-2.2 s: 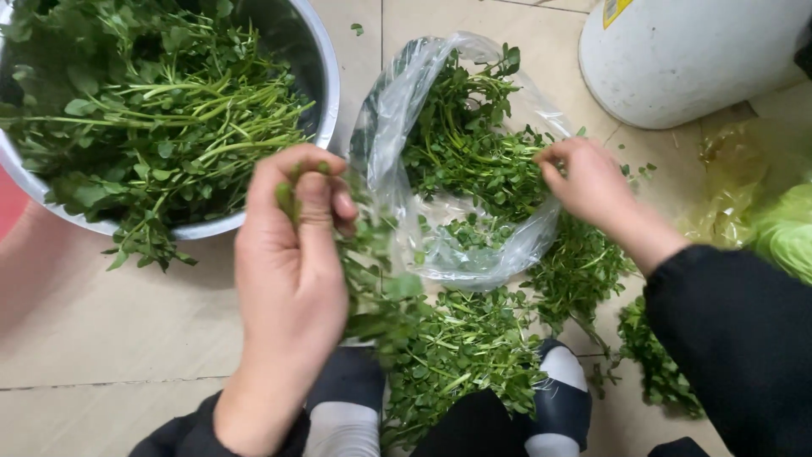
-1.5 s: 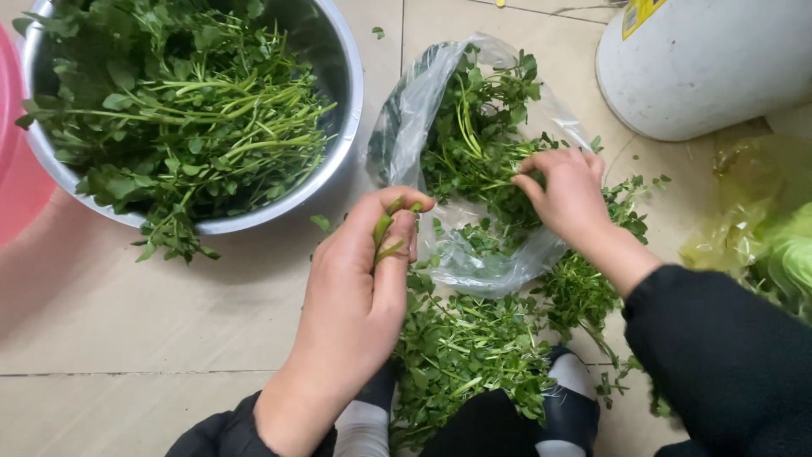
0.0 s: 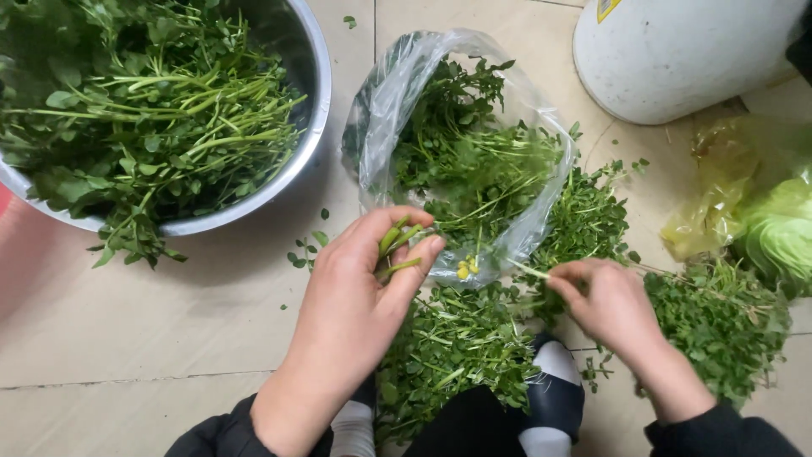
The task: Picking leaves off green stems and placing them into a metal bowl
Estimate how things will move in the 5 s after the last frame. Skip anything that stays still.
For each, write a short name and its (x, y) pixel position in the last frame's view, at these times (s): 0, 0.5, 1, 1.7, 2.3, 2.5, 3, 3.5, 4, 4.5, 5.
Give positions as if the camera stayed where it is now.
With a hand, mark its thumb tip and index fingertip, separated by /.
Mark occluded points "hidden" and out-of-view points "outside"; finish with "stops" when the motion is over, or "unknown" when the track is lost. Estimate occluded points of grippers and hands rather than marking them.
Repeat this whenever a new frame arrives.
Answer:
bunch of leafy green stems: (398, 248) (391, 251) (402, 245) (405, 256) (366, 302) (367, 277) (349, 274) (429, 267) (357, 217) (367, 243) (381, 245)
long thick green stem: (501, 254) (454, 225) (443, 241) (440, 229) (453, 226) (436, 238) (450, 264) (476, 250) (390, 121) hidden hidden
thin leafy green stem: hidden hidden hidden hidden hidden hidden hidden hidden hidden (492, 189) (478, 214)
left hand: (439, 247)/(434, 230) (413, 247)/(419, 238) (417, 243)/(413, 228) (424, 247)/(418, 245) (447, 318)/(468, 291) (449, 280)/(449, 246) (442, 304)/(448, 257) (459, 256)/(466, 237) (331, 162)/(353, 150) (342, 188)/(369, 170) (417, 240)/(416, 212)
right hand: (546, 283)/(546, 279) (535, 283)/(528, 274) (526, 297)/(518, 289) (529, 285)/(521, 275) (526, 283)/(518, 273) (518, 292)/(510, 282) (519, 297)/(510, 290) (526, 299)/(516, 291) (533, 365)/(509, 333) (519, 201)/(509, 172) (536, 207)/(536, 197)

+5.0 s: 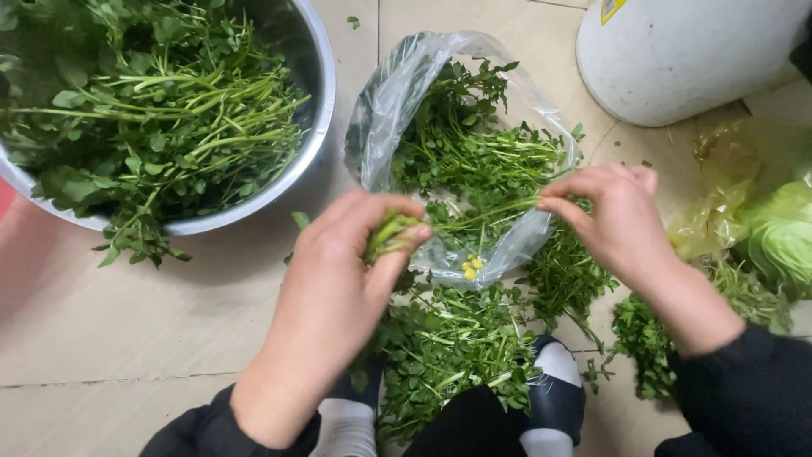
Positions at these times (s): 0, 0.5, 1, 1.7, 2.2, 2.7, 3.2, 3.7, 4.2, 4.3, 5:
bunch of leafy green stems: (387, 248) (375, 270) (456, 287) (401, 250) (399, 238) (367, 270) (356, 280) (448, 298) (381, 244) (376, 245) (384, 268)
thin leafy green stem: (482, 216) (427, 239) (459, 285) hidden hidden hidden hidden hidden hidden hidden hidden
green sprig with yellow leaf: hidden hidden (487, 241) (481, 242) (491, 225) (439, 268) (463, 293) (477, 295) hidden hidden hidden
left hand: (423, 242)/(422, 214) (461, 306)/(490, 252) (450, 255)/(467, 228) (358, 245)/(398, 201) (413, 244)/(416, 219) (458, 305)/(490, 274) (466, 330)/(473, 286) (477, 296)/(474, 275) (371, 263)/(397, 222) (365, 262)/(399, 236) (412, 255)/(401, 272)
right hand: (540, 209)/(540, 199) (512, 276)/(510, 268) (501, 307)/(492, 305) (480, 254)/(487, 260) (497, 262)/(493, 261) (495, 307)/(488, 304) (501, 302)/(492, 298) (495, 307)/(485, 298) (496, 281)/(485, 269) (472, 252)/(470, 234) (482, 241)/(473, 246)

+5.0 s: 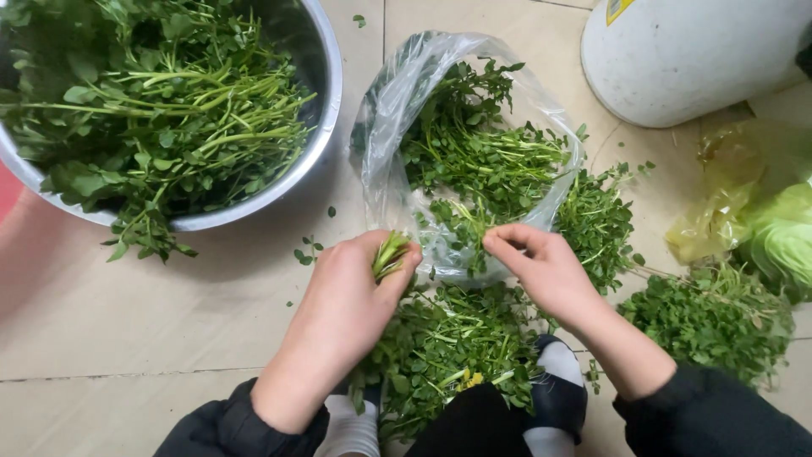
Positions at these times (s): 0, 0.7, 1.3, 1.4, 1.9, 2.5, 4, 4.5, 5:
bunch of leafy green stems: (391, 267) (385, 273) (45, 72) (73, 93) (107, 109) (107, 109) hidden hidden hidden
left hand: (417, 254)/(406, 272) (382, 228)/(401, 216) (168, 35)/(173, 27) (200, 88)/(209, 76) (289, 111)/(240, 34) (447, 230)/(457, 232) (443, 283)/(449, 267) (450, 288)/(456, 272) (447, 268)/(447, 252)
right hand: (486, 242)/(476, 246) (463, 299)/(453, 268) (504, 266)/(500, 262) (504, 262)/(497, 250) (476, 246)/(477, 232) (524, 248)/(475, 260) (493, 250)/(495, 239) (496, 233)/(500, 227) (446, 268)/(441, 264)

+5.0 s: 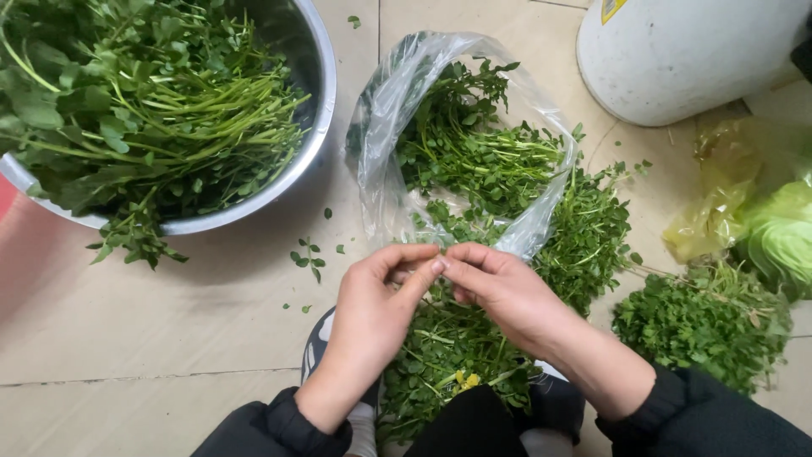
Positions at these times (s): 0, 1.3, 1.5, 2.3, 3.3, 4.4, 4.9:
slender green stem with pale end: hidden (535, 220) (516, 239) (489, 257) (417, 268) (416, 271) (423, 273)
left hand: (440, 267)/(440, 251) (439, 238)/(436, 215) (489, 260)/(491, 243) (460, 258)/(458, 252) (432, 258)/(430, 264) (434, 251)/(442, 253) (416, 247)/(437, 254)
right hand: (440, 267)/(435, 264) (611, 190)/(604, 200) (581, 205)/(571, 214) (558, 213)/(548, 220) (537, 262)/(534, 281) (515, 222)/(514, 218) (467, 271)/(460, 263)

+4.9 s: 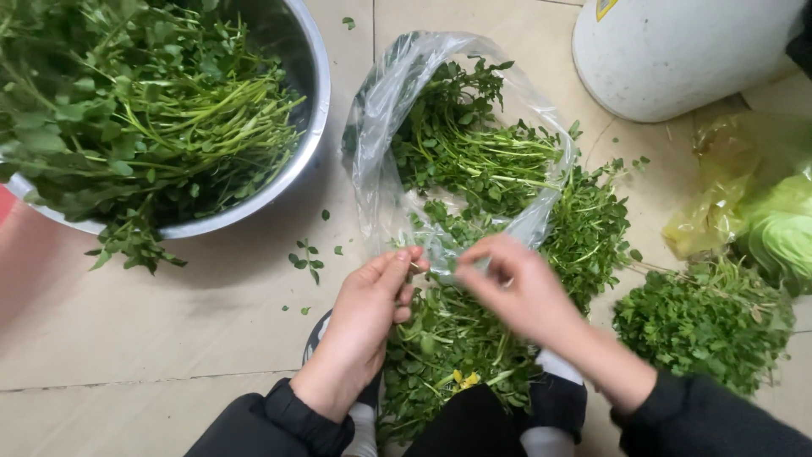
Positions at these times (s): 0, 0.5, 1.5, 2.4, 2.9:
slender green stem with pale end: (416, 279) (408, 288) (445, 279) (461, 290) (304, 196)
branching leafy green stem: hidden (492, 184) (445, 251) (398, 241) (357, 131)
left hand: (408, 253)/(430, 260) (409, 252)/(428, 260) (463, 282)/(471, 253) (479, 290)/(487, 269) (256, 167)/(283, 142)
right hand: (461, 276)/(454, 268) (519, 195)/(522, 189) (539, 288)/(532, 268) (513, 295)/(499, 283) (533, 226)/(529, 235)

